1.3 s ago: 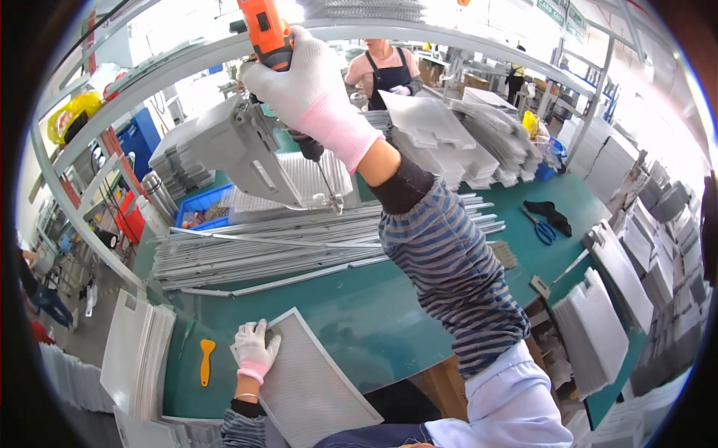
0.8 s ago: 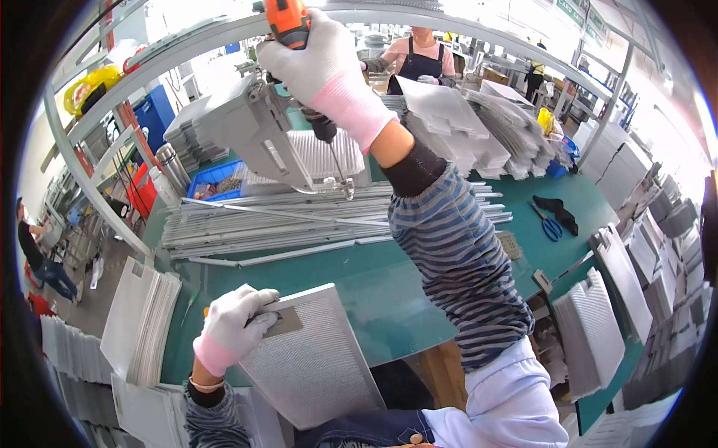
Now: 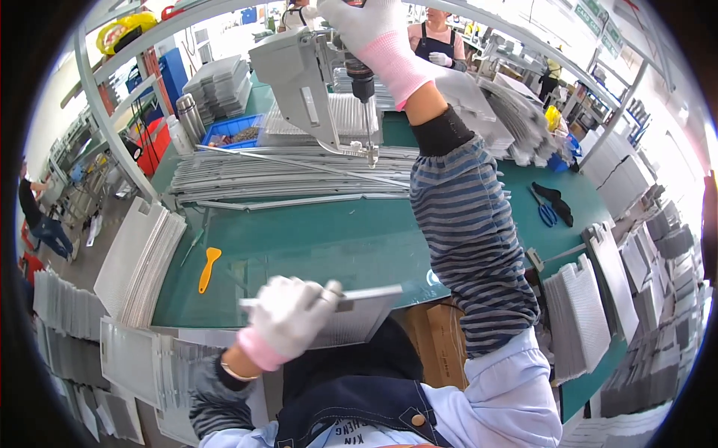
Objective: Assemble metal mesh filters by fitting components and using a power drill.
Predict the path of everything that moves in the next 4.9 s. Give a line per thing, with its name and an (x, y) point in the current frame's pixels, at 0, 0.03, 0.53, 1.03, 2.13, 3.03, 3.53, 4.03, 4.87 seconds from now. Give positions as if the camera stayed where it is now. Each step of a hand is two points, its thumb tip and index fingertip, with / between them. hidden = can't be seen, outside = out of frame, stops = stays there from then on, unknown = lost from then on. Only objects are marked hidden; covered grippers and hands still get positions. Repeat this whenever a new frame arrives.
metal mesh filter panel: (342, 316) (350, 317) (337, 307) (346, 302) (358, 301) (333, 321) (318, 307) (304, 285) (432, 236)
orange power drill with gray screw feeder: (337, 62) (337, 62) (337, 69) (366, 114) (373, 140) (416, 160) (394, 145) (371, 131) (361, 60)
small hammer with black handle: hidden hidden hidden (396, 240) (396, 240) (396, 240) (396, 240) (396, 240) (421, 232)
left hand: (322, 304)/(333, 285) (331, 311)/(343, 293) (323, 293)/(305, 273) (331, 291)/(325, 263) (349, 290)/(340, 266) (337, 281)/(321, 261) (289, 294)/(287, 279) (211, 289)/(209, 270) (353, 262)/(357, 248)
right hand: outside outside/(344, 0) (324, 0)/(338, 1) (295, 35)/(308, 34) (333, 135)/(331, 104) (285, 141)/(296, 122) unknown

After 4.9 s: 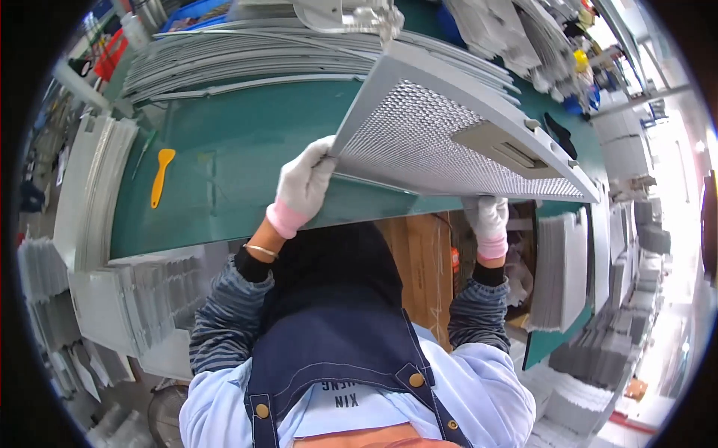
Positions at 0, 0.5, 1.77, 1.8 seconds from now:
metal mesh filter panel: (443, 140) (445, 157) (284, 198) (277, 194)
small hammer with black handle: (430, 132) (439, 129) (270, 151) (265, 148)
left hand: (336, 162)/(342, 143) (346, 173)/(350, 147) (216, 169)/(216, 149) (214, 172)/(212, 152)
right hand: (491, 206)/(479, 169) (436, 171)/(426, 159) (246, 157)/(239, 155) (246, 156)/(240, 154)

